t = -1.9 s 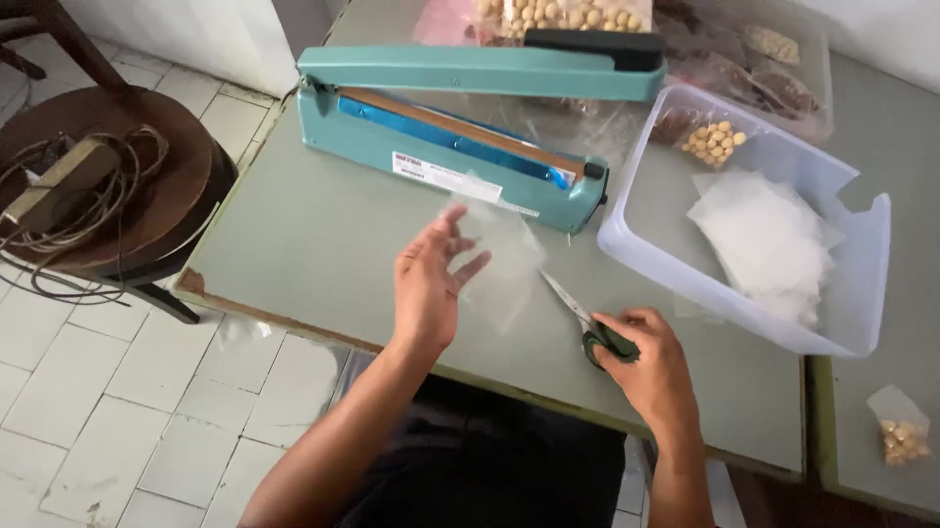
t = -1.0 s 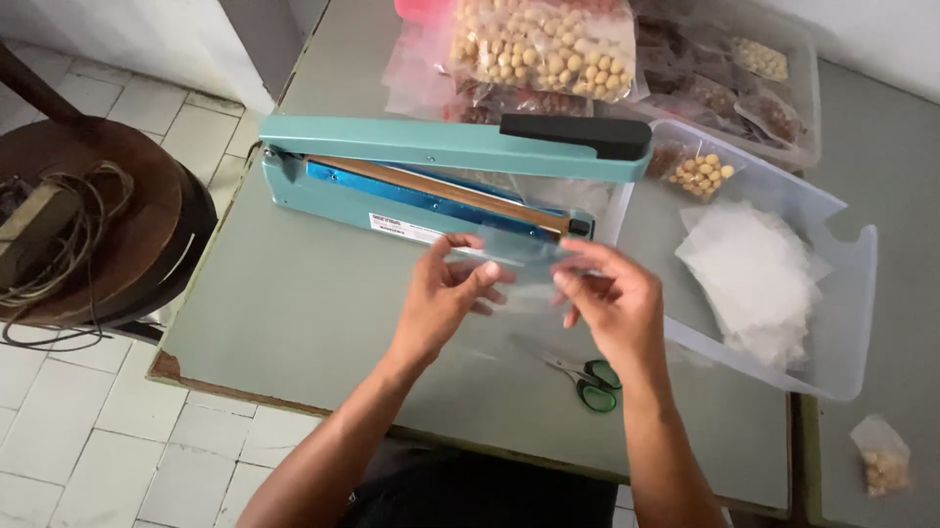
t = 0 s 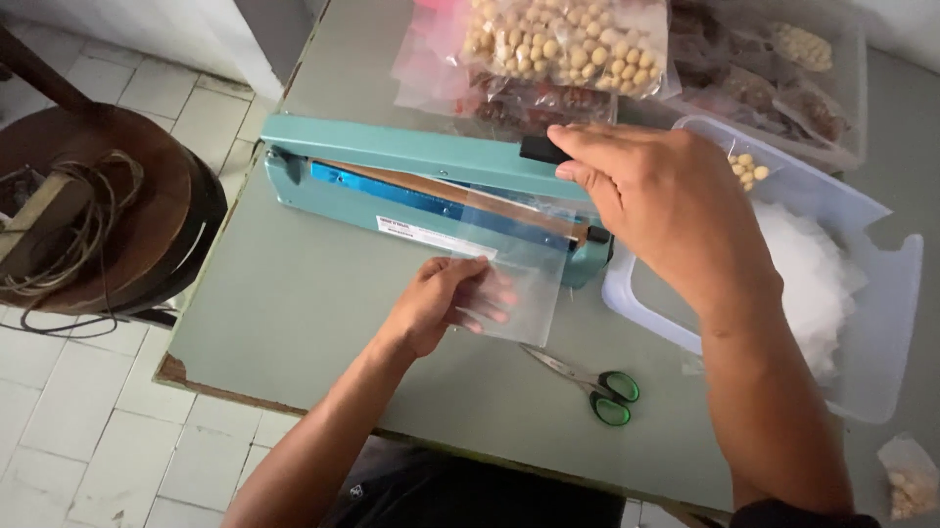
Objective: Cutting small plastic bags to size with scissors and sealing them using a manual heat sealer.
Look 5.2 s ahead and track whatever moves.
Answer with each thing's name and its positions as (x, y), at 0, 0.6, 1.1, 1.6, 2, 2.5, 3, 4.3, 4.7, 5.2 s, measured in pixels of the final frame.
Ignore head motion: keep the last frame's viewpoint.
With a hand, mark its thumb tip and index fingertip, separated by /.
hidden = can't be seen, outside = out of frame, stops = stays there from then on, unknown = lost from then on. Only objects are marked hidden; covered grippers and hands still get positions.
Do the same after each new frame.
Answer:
small clear plastic bag: (514, 271) (508, 274) (506, 275) (501, 278) (519, 274) (535, 323) (539, 335) (503, 307) (505, 345) (514, 344)
teal heat sealer: (444, 188) (436, 196) (427, 198) (428, 195) (436, 193) (452, 195) stops
left hand: (484, 260)/(509, 288) (479, 256)/(505, 281) (482, 259)/(505, 279) (490, 274)/(497, 281) (505, 274)/(513, 277) (521, 342)/(532, 346) (523, 351)/(535, 350) (509, 337)/(516, 330) (442, 282)/(463, 281) (444, 282)/(468, 280)
right hand: (573, 170)/(554, 137) (574, 204)/(561, 186) (554, 210)/(548, 184) (551, 206)/(552, 182) (562, 145)/(560, 124) (662, 250)/(652, 271) (567, 304)/(586, 242) (534, 382)/(567, 339) (539, 361)/(540, 348) (563, 347)/(562, 340)

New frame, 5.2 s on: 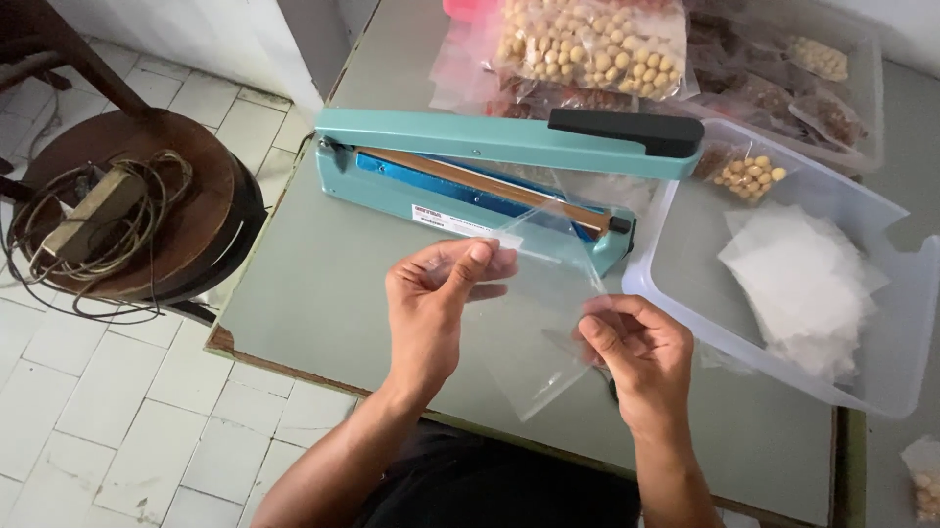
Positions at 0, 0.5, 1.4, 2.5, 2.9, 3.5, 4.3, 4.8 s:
small clear plastic bag: (540, 311) (547, 303) (539, 257) (538, 258) (536, 260) (556, 260) (576, 305) (573, 297)
teal heat sealer: (485, 182) (485, 182) (478, 179) (466, 187) (467, 187) (477, 177) stops
left hand: (481, 247)/(501, 249) (529, 277)/(532, 277) (520, 240)/(525, 260) (524, 240)/(527, 260) (526, 243)/(529, 261) (546, 240)/(552, 254) (552, 337)/(558, 345) (560, 274)/(563, 275)
right hand: (586, 318)/(584, 314) (583, 262)/(587, 247) (556, 81)/(584, 110) (544, 159)/(521, 106) (549, 160)/(533, 87) (531, 128)/(525, 48) (606, 283)/(602, 218) (597, 283)/(611, 253)

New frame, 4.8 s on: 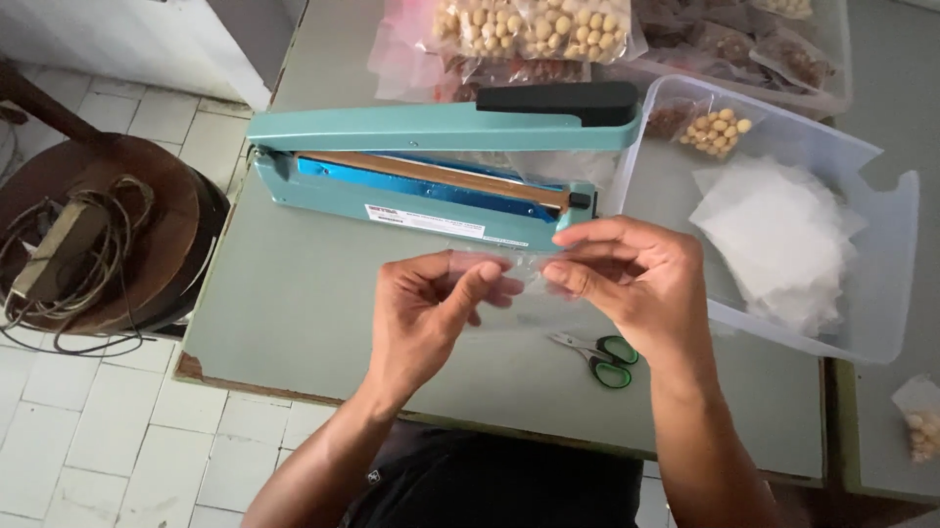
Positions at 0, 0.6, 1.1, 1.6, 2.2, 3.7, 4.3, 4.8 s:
small clear plastic bag: (521, 290) (512, 298) (531, 303) (506, 255) (498, 231) (495, 264) (457, 202) (450, 269)
thin clear plastic strip: hidden hidden hidden (639, 246) (576, 209) hidden hidden hidden
left hand: (503, 269)/(509, 269) (483, 254)/(489, 258) (502, 284)/(484, 264) (469, 250)/(469, 251) (455, 257)/(477, 247) (449, 264)/(459, 236) (399, 230)/(398, 246) (418, 268)/(393, 265)
right hand: (544, 273)/(557, 240) (554, 287)/(579, 201) (545, 289)/(548, 278) (606, 241)/(630, 228) (593, 202)/(606, 209) (571, 333)/(531, 221) (589, 396)/(598, 343) (601, 365)/(607, 354)

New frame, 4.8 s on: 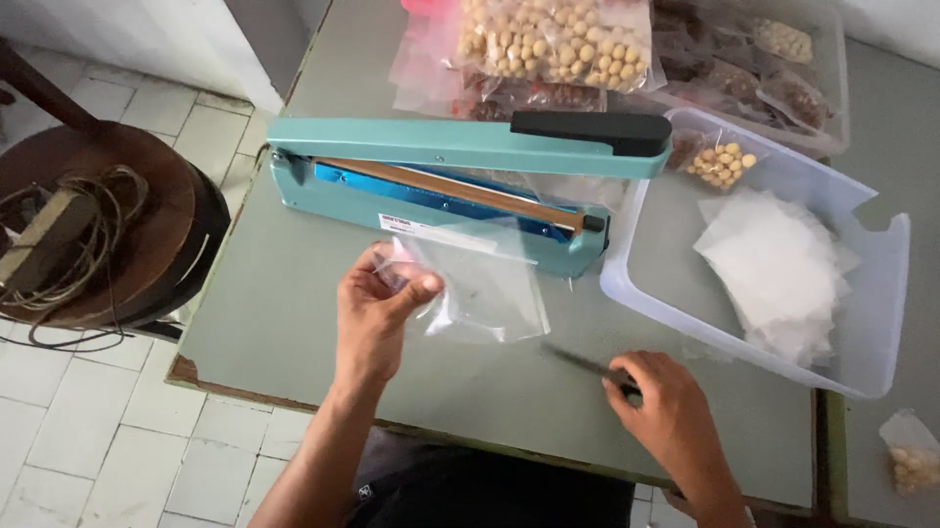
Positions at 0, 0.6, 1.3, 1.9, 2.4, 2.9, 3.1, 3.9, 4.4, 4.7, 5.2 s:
green-handled scissors: (605, 373) (557, 260) (557, 254) (523, 246) (513, 241) (510, 240) (492, 237) (485, 230) (492, 230) (508, 237) (521, 238)
small clear plastic bag: (470, 282) (427, 299) (418, 298) (437, 301) (427, 308) (422, 310) (424, 312) (428, 311) (428, 313) (429, 315) (424, 309)
left hand: (439, 279)/(413, 274) (387, 290)/(379, 287) (402, 313)/(392, 311) (392, 311)/(375, 318) (402, 291)/(385, 296) (401, 290)/(388, 295) (401, 289)/(389, 296) stops
right hand: (606, 384)/(613, 373) (564, 272)/(557, 250) (562, 273)/(559, 244) (528, 265)/(523, 239) (513, 260)/(511, 234) (513, 260)/(511, 237) (496, 261)/(494, 237) (487, 254)/(486, 231) (493, 252)/(494, 230) (512, 266)/(510, 232) (524, 263)/(525, 225)

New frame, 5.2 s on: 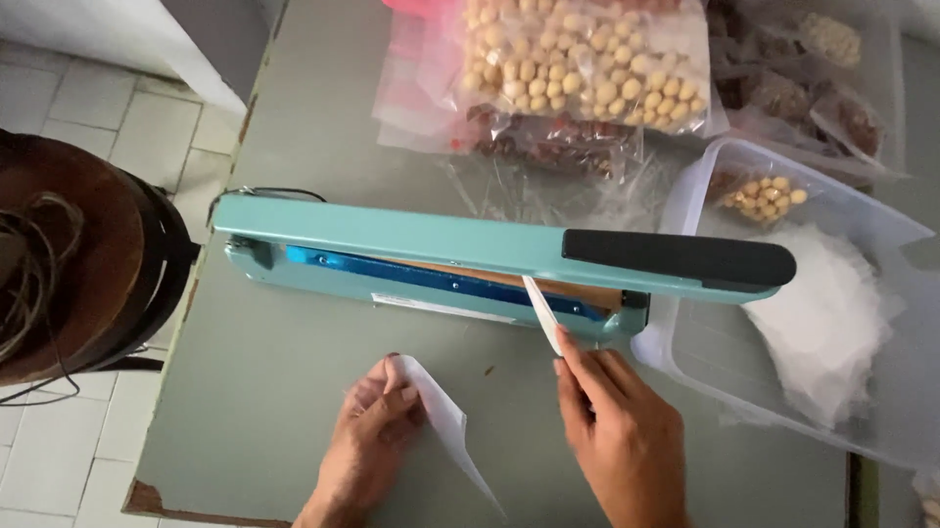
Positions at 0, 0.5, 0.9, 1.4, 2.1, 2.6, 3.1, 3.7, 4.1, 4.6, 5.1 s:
green-handled scissors: (552, 330) (535, 317) (517, 322) (538, 388) (543, 420) (581, 432) (608, 435) stops
small clear plastic bag: (438, 418) (429, 415) (436, 414) (402, 455) (388, 451) (426, 451) (389, 447) (380, 443) (384, 442) (378, 433) (397, 441)
left hand: (413, 387)/(388, 408) (408, 389)/(381, 404) (410, 384)/(391, 401) (401, 382)/(396, 403) (388, 368)/(392, 391) (426, 385)/(418, 405) (397, 374)/(395, 398) (393, 378)/(389, 378) (387, 380)/(395, 380) (396, 372)/(390, 369) (394, 376)/(409, 372)
right hand: (560, 370)/(561, 326) (549, 366)/(543, 328) (534, 372)/(525, 332) (543, 432)/(534, 370) (588, 457)/(562, 428) (636, 450)/(621, 445) (702, 416)/(725, 368) (754, 414)/(755, 386) (753, 411)/(761, 379) (763, 413)/(776, 386) (763, 417)/(784, 394)

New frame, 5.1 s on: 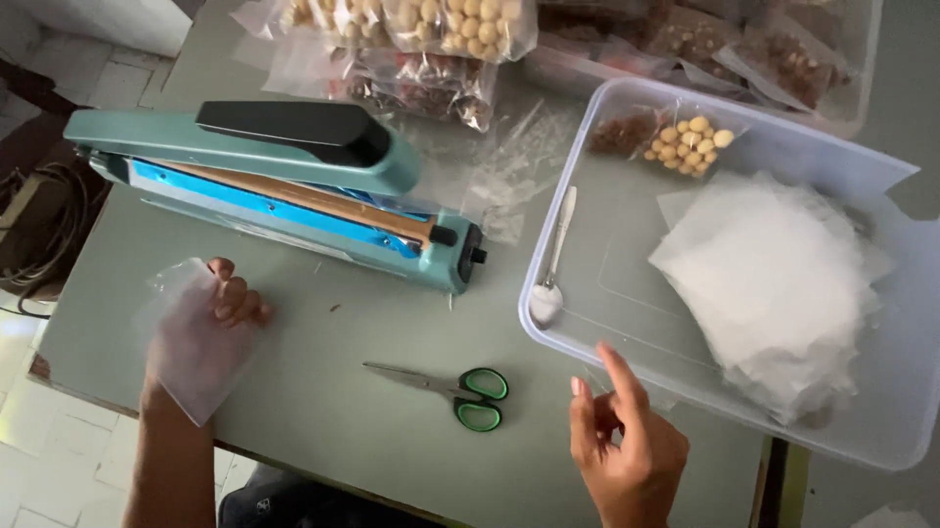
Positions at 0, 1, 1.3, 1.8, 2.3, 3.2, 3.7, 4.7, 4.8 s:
green-handled scissors: (449, 390) (449, 390) (427, 378) (368, 317) (364, 269) (356, 260) (351, 259) (307, 238) (311, 239)
small clear plastic bag: (198, 340) (226, 344) (190, 339) (193, 341) (189, 347) (191, 347) (189, 347) (197, 349) (198, 348)
translucent plastic tub: (742, 276) (671, 260) (621, 251) stops
left hand: (211, 284)/(222, 281) (231, 289)/(245, 285) (198, 278)/(195, 295) (203, 283)/(196, 302) (197, 284)/(197, 305) (198, 283)/(197, 300) (197, 286)/(194, 306) (202, 284)/(204, 303) (200, 284)/(203, 302)
right hand: (585, 380)/(604, 353) (473, 267)/(472, 271) (417, 399)/(431, 364) (341, 334)/(358, 302) (347, 279)/(358, 241) (340, 279)/(352, 239) (331, 278)/(349, 237) (294, 258)/(302, 220) (295, 259)/(308, 223)

